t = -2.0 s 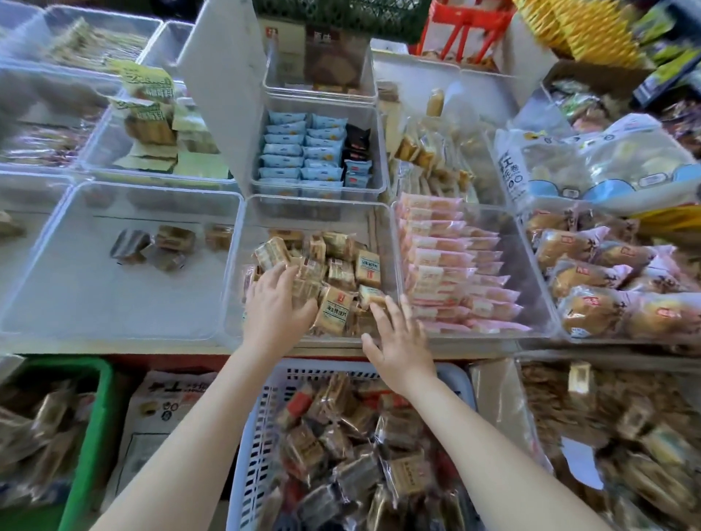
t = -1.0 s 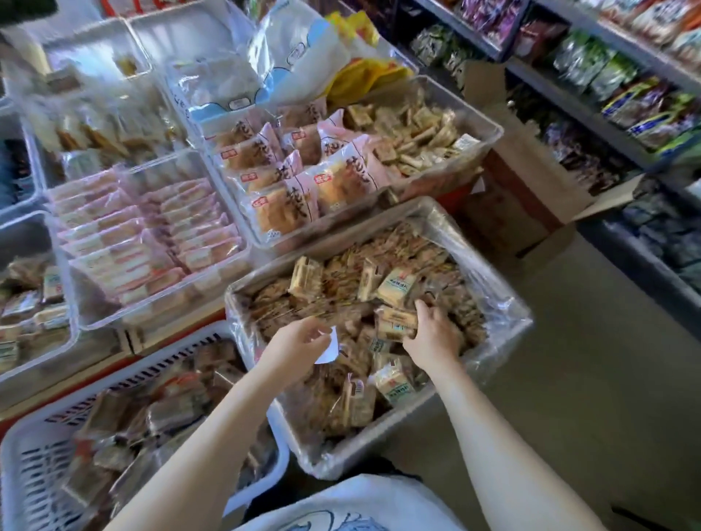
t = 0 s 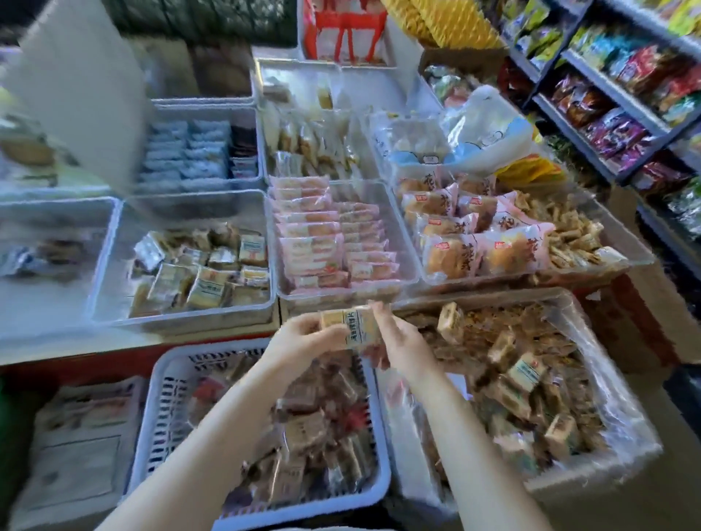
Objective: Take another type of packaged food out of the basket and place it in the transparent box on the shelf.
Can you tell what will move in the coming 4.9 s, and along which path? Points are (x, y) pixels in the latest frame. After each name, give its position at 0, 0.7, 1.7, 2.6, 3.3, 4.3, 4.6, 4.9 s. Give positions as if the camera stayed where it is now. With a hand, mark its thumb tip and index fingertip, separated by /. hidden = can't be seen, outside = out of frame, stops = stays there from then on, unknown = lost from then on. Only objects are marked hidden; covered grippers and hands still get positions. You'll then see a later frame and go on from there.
wrapped tan cake, green label: (350, 326) (176, 224) (205, 238) stops
wrapped tan cake, green label: (527, 372) (527, 372) (527, 372) (483, 355) (180, 265) (228, 254) stops
wrapped tan cake, green label: hidden hidden hidden hidden (515, 379) (515, 379) (515, 379) (483, 381)
left hand: (351, 328)/(350, 325) (170, 235)/(160, 218) (404, 357)/(406, 357) (476, 348)/(467, 338) (173, 270)/(172, 255) (310, 315)/(316, 315) (423, 352)/(425, 352) (452, 365)/(460, 367)
right hand: (374, 301)/(356, 315) (239, 291)/(249, 267) (469, 378)/(465, 371) (496, 377)/(507, 357) (235, 284)/(253, 259) (365, 345)/(364, 335) (491, 387)/(502, 362) (512, 400)/(511, 370)

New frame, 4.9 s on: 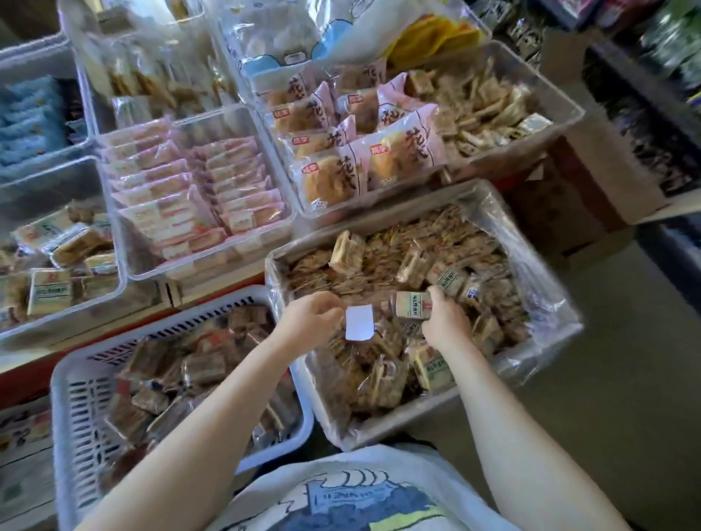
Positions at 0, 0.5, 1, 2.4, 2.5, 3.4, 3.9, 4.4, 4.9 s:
wrapped tan cake, green label: (413, 304) (284, 290) (19, 298) hidden hidden hidden hidden hidden hidden
wrapped tan cake, green label: (387, 383) (387, 383) hidden (382, 377) (383, 382) (88, 297) outside outside outside
wrapped tan cake, green label: (430, 367) (430, 367) (430, 367) (430, 367) (430, 367) (430, 367) (430, 367) (430, 367) (423, 347)
left hand: (338, 307)/(347, 307) (273, 279)/(281, 277) outside (312, 341)/(318, 341) (333, 344)/(339, 342) (45, 304)/(47, 292) outside (46, 309)/(60, 304) (308, 347)/(312, 350)
right hand: (430, 321)/(428, 290) (293, 312)/(285, 268) (66, 272)/(75, 234) (382, 383)/(392, 355) (392, 393)/(391, 366) (113, 270)/(125, 260) (85, 283)/(100, 257) (117, 295)/(120, 270) (409, 352)/(436, 334)

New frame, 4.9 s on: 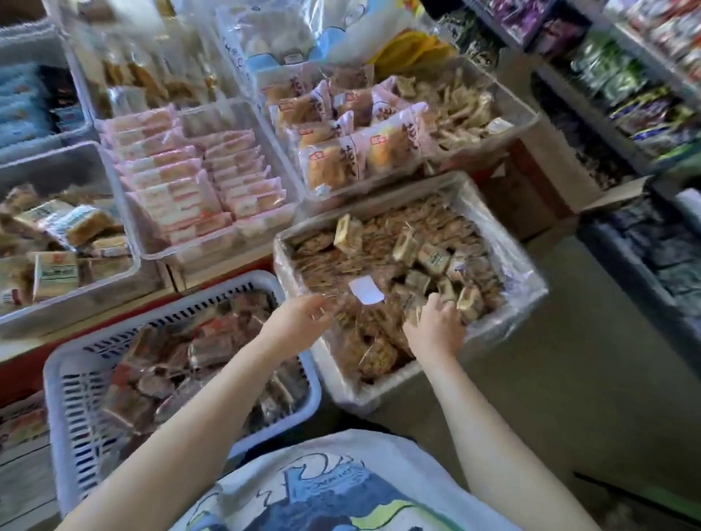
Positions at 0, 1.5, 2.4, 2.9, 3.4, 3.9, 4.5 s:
wrapped tan cake, green label: (422, 314) (53, 175) (96, 194) (96, 194) (96, 194) hidden hidden
wrapped tan cake, green label: (407, 300) hidden hidden (412, 304) (241, 249) (23, 216) (52, 185)
left hand: (328, 312)/(331, 315) (58, 190)/(49, 164) (289, 291)/(292, 276) (369, 304)/(369, 294) (238, 266)/(222, 251) outside (19, 215)/(30, 208)
right hand: (411, 318)/(432, 302) (108, 255)/(115, 233) (369, 290)/(374, 272) (404, 312)/(420, 293) (261, 242)/(276, 225) (97, 240)/(107, 215) (105, 245)/(107, 216)

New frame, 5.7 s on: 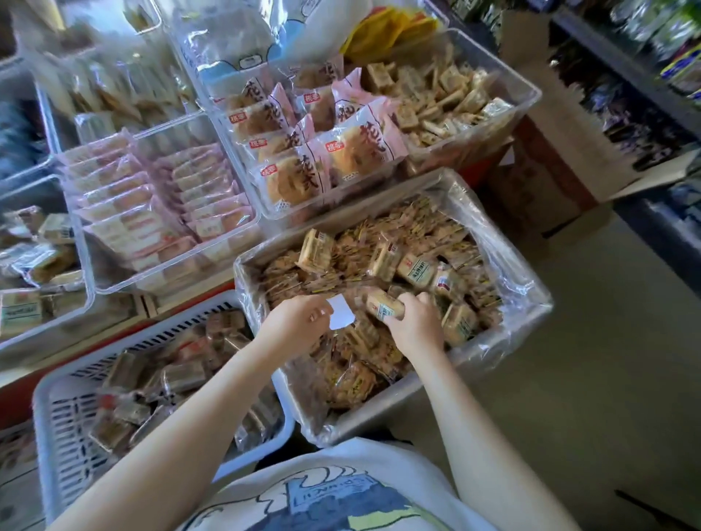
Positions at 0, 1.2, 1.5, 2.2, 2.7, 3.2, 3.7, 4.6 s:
wrapped tan cake, green label: (384, 305) outside outside outside stops
wrapped tan cake, green label: hidden hidden hidden (184, 335) (285, 326) (356, 319) (223, 283) outside
left hand: (321, 314)/(332, 307) outside outside (1, 357)/(16, 342) (256, 325)/(269, 324) (307, 316)/(314, 316) (261, 298)/(259, 261) outside
right hand: (389, 314)/(399, 302) (6, 299)/(9, 266) (15, 297)/(20, 267) (20, 321)/(21, 314) (369, 317)/(366, 309) (352, 331)/(369, 311) (257, 283)/(256, 267) (18, 310)/(45, 289)

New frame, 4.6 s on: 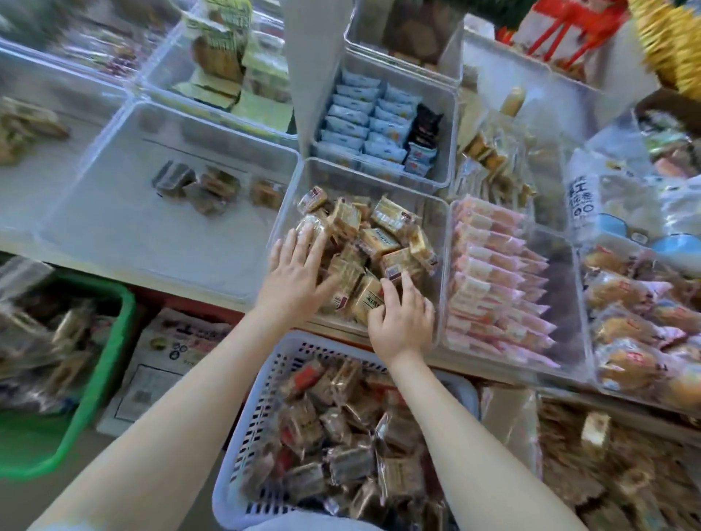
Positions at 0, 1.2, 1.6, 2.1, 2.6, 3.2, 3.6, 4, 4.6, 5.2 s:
wrapped tan cake, green label: outside outside (622, 525) (595, 449) (404, 267) (424, 220) stops
wrapped tan cake, green label: (595, 431) (595, 431) (595, 431) (595, 431) (595, 431) (595, 431) (595, 431) (595, 431) (602, 429) (460, 405)
left hand: (337, 272)/(321, 229) (600, 511)/(592, 509) (610, 516)/(601, 509) (600, 460)/(582, 445) (403, 276)/(389, 269) (428, 212)/(407, 200) (448, 336)/(445, 326) (564, 460)/(552, 445) (591, 486)/(585, 474) (467, 434)/(450, 381)
right hand: (381, 308)/(384, 290) outside (634, 524)/(625, 528) (621, 464)/(616, 446) (425, 313)/(429, 287) (423, 313)/(420, 296) (465, 348)/(467, 323) (602, 472)/(617, 453) (604, 437)/(609, 438) (479, 432)/(480, 377)

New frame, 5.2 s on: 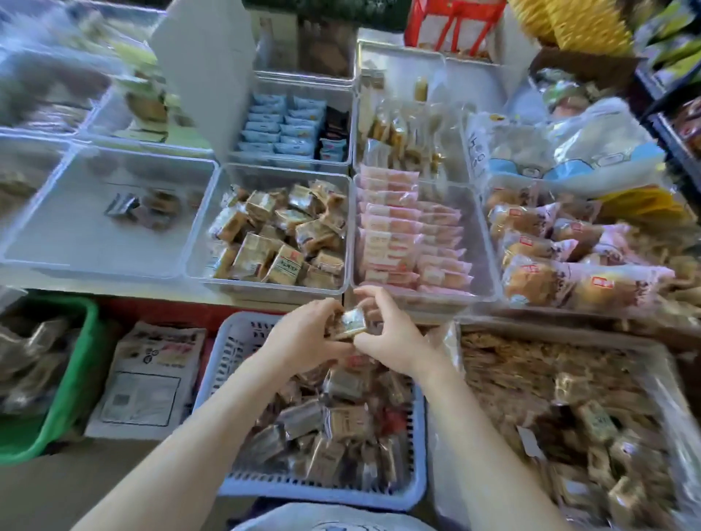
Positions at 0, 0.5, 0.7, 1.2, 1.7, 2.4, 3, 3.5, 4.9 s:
wrapped tan cake, green label: (350, 323) (259, 207) (275, 216) hidden hidden hidden hidden hidden hidden
wrapped tan cake, green label: (627, 499) (627, 499) (627, 499) (627, 499) (643, 496) (552, 391) (250, 232) (272, 190) (388, 231)
left hand: (357, 344)/(343, 306) (257, 220)/(255, 197) (283, 242)/(275, 211) (334, 308)/(334, 305) (542, 433)/(533, 432) (550, 402)/(541, 386) (256, 246)/(250, 231) (291, 229)/(277, 189) (529, 394)/(527, 375)
right hand: (355, 333)/(353, 291) (310, 280)/(323, 258) (309, 279)/(324, 258) (377, 320)/(379, 301) (600, 482)/(647, 474) (518, 414)/(558, 361) (316, 293)/(330, 262) (315, 301)/(331, 269) (570, 405)/(582, 373)

